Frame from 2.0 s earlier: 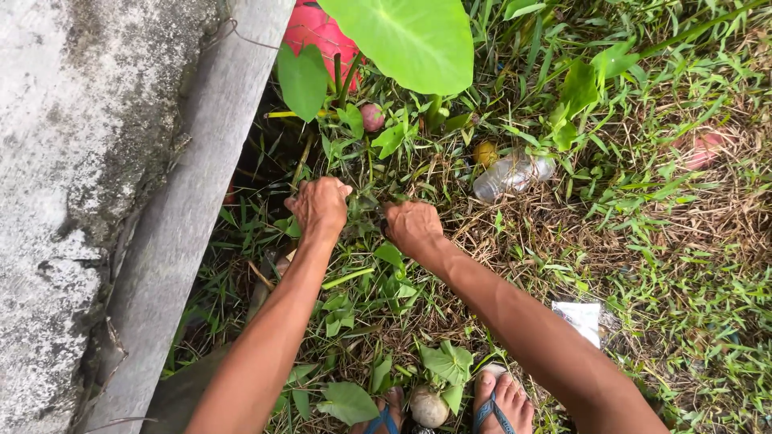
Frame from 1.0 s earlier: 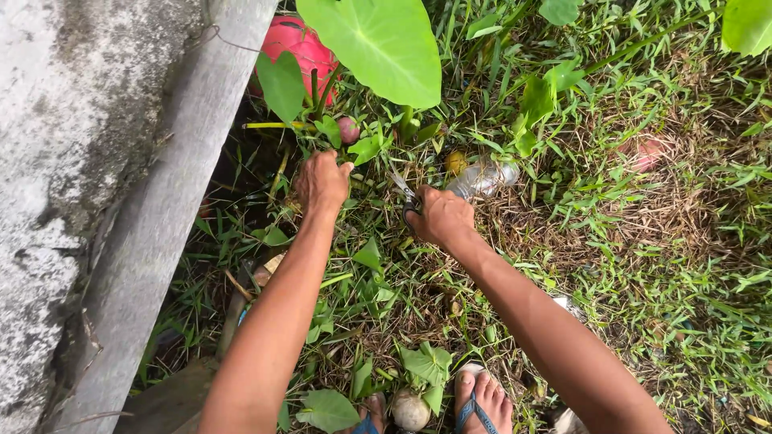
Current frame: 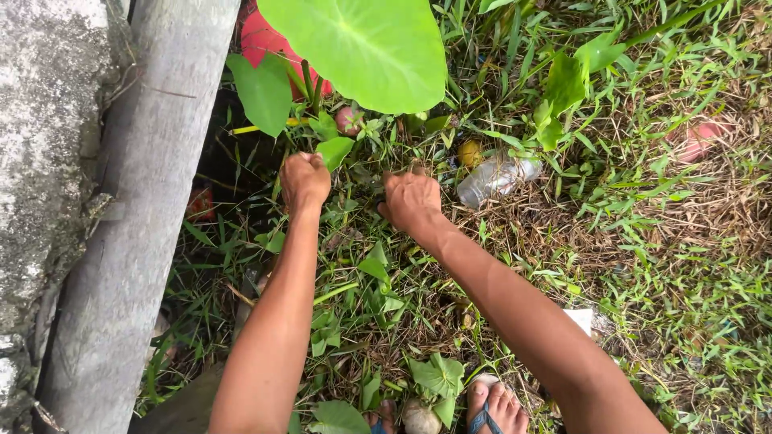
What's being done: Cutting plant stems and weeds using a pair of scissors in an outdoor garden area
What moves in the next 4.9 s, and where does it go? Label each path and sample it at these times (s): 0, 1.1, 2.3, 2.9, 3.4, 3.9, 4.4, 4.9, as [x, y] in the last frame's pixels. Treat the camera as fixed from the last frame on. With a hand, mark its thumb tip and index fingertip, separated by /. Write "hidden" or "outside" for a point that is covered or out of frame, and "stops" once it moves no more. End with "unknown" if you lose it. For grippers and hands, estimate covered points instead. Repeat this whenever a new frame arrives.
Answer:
black-handled scissors: [385, 199] [375, 202] [351, 215] [332, 232] [416, 244] [449, 241] [479, 234] [450, 189]
small green leaf: [334, 152] [328, 262] [342, 268] stops
left hand: [317, 160]/[323, 167] [326, 251]/[309, 251] [304, 183]/[306, 180] [313, 188]/[312, 186] [326, 233]/[315, 209] [323, 315]/[306, 296] [353, 247]/[337, 249] [350, 176]/[343, 176]
right hand: [396, 194]/[410, 180] [378, 212]/[402, 213] [351, 235]/[371, 215] [331, 247]/[341, 230] [416, 260]/[419, 238] [450, 255]/[446, 234] [484, 249]/[475, 231] [451, 198]/[473, 185]

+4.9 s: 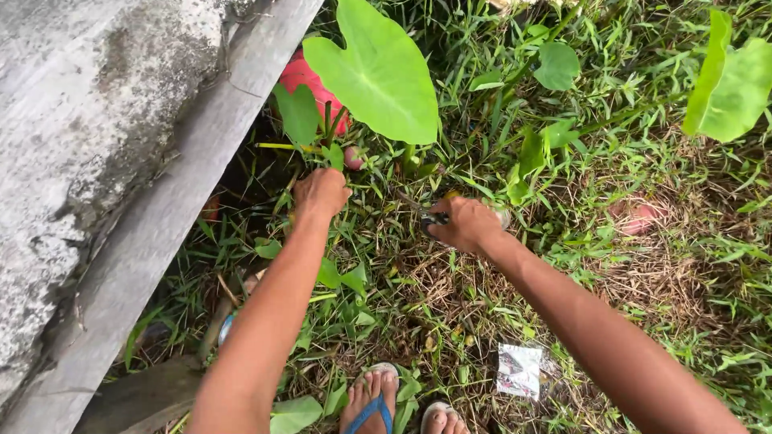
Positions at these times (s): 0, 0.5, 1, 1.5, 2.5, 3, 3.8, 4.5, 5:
black-handled scissors: [428, 215] [370, 195] [374, 203] [382, 210] [387, 204] [376, 207] [412, 199] [381, 198] [420, 207]
left hand: [347, 196]/[341, 195] [343, 192]/[340, 182] [335, 184]/[330, 177] [336, 178]/[335, 174] [349, 197]/[349, 195] [348, 195]/[348, 194] [362, 173]/[342, 161] [353, 175]/[351, 172] [379, 169]/[373, 159]
right hand: [428, 221]/[448, 216] [366, 200]/[382, 211] [367, 209]/[379, 206] [375, 216]/[388, 215] [387, 195]/[401, 213] [387, 209]/[394, 216] [415, 212]/[429, 198] [389, 211]/[398, 208] [415, 216]/[442, 217]

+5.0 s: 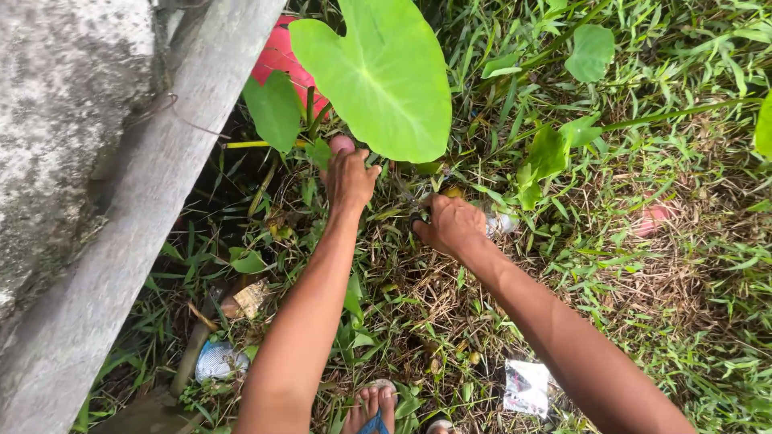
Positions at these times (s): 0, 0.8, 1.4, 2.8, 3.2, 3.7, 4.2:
black-handled scissors: [421, 212] [394, 222] [400, 258] [443, 222] [445, 208] [363, 170] [429, 233]
large bright green taro leaf: [380, 78] [380, 78] [380, 78] [380, 78] [380, 78] [343, 34] [393, 98]
left hand: [373, 168]/[366, 156] [347, 190]/[346, 190] [350, 228]/[350, 230] [365, 215]/[362, 198] [334, 123]/[332, 116] [353, 90]/[351, 117] [352, 150]/[359, 166]
right hand: [416, 224]/[445, 223] [412, 231]/[425, 230] [419, 272]/[429, 252] [454, 237]/[463, 221] [452, 230]/[459, 206] [358, 190]/[379, 169] [431, 253]/[433, 241]

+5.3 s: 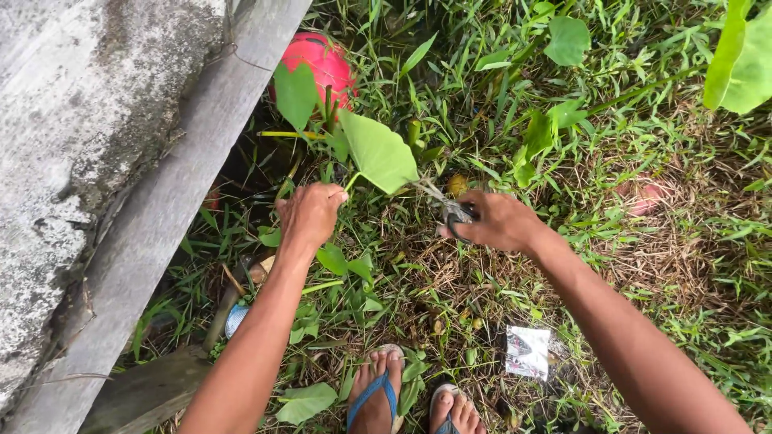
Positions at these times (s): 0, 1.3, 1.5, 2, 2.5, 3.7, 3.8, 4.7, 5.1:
black-handled scissors: [449, 206] [409, 245] [401, 243] [388, 249] [394, 250] [376, 233] [384, 235] [387, 151] [350, 140]
large bright green taro leaf: [379, 152] [402, 192] [406, 198] [404, 198] [404, 197] [380, 199] stops
medium heart-shaped dark green taro leaf: [296, 95] [296, 95] [296, 95] [296, 95] [296, 95] [296, 95] [296, 95] [303, 86] [309, 173]
left hand: [339, 197]/[345, 193] [347, 218]/[349, 215] [343, 223]/[345, 220] [356, 226]/[351, 221] [367, 229]/[362, 225] [301, 244]/[307, 248] [287, 254]/[288, 248] [297, 97]/[274, 111] [309, 191]/[312, 200]
right hand: [443, 233]/[459, 210] [393, 251]/[412, 256] [397, 255]/[404, 255] [373, 253]/[384, 255] [382, 262]/[387, 259] [404, 232]/[409, 234] [393, 248]/[414, 239] [399, 165]/[398, 145] [370, 155]/[358, 133]

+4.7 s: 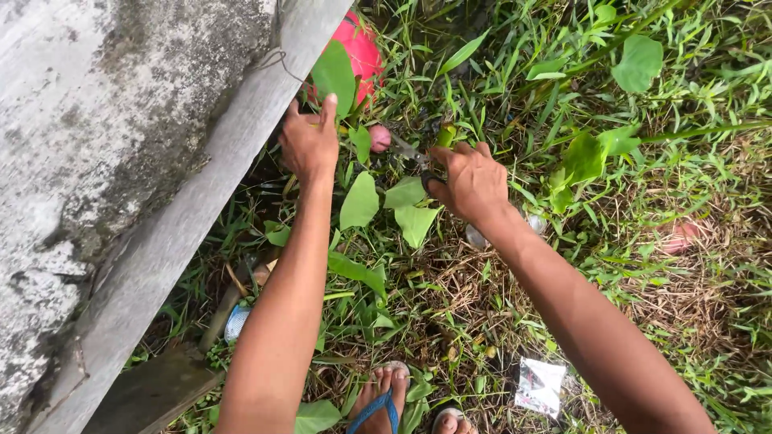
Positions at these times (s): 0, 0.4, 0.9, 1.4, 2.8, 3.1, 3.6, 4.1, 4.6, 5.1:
black-handled scissors: [421, 162] [378, 142] [351, 166] [357, 151] [387, 163] [400, 174] [390, 197] [384, 210] stops
medium heart-shaped dark green taro leaf: [334, 77] [329, 173] [313, 187] [308, 188] [354, 231] stops
left hand: [329, 93]/[299, 103] [329, 196]/[331, 206] [309, 208]/[312, 218] [302, 209]/[305, 222] [320, 208]/[307, 199] [324, 201]/[312, 193] [336, 193]/[327, 183] [334, 188]/[337, 194] [334, 180]/[339, 182] [330, 184]/[332, 184]
right hand: [433, 180]/[434, 156] [398, 161]/[389, 135] [358, 178]/[350, 168] [369, 176]/[358, 161] [382, 182]/[405, 170] [417, 186]/[413, 172] [406, 217]/[407, 199] [390, 225]/[400, 207] [393, 220]/[413, 216] [384, 232]/[403, 213]

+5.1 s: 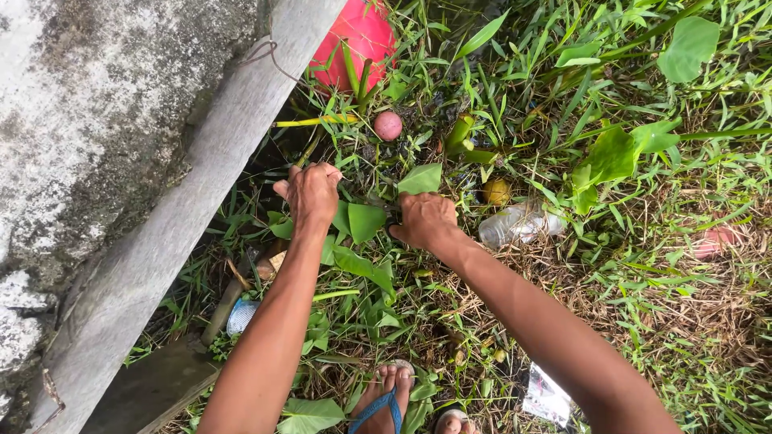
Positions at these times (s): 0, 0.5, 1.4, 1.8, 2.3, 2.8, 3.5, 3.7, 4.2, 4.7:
black-handled scissors: [391, 210] [387, 211] [398, 181] [370, 196] [427, 220] [416, 278] [290, 337] [266, 347] [267, 314] [252, 299]
left hand: [336, 176]/[338, 175] [333, 179]/[336, 179] [313, 185]/[318, 186] [325, 191]/[327, 194] [365, 248]/[358, 247] [334, 321]/[325, 290] [271, 373]/[269, 361] [258, 376]/[254, 367] [209, 374]/[198, 358] [196, 360]/[208, 360]
right hand: [391, 227]/[413, 207] [395, 227]/[413, 212] [410, 197]/[415, 180] [387, 209]/[391, 202] [432, 246]/[446, 227] [422, 301]/[421, 272] [310, 354]/[296, 327] [288, 362]/[272, 333] [291, 330]/[277, 302] [271, 317]/[261, 295]

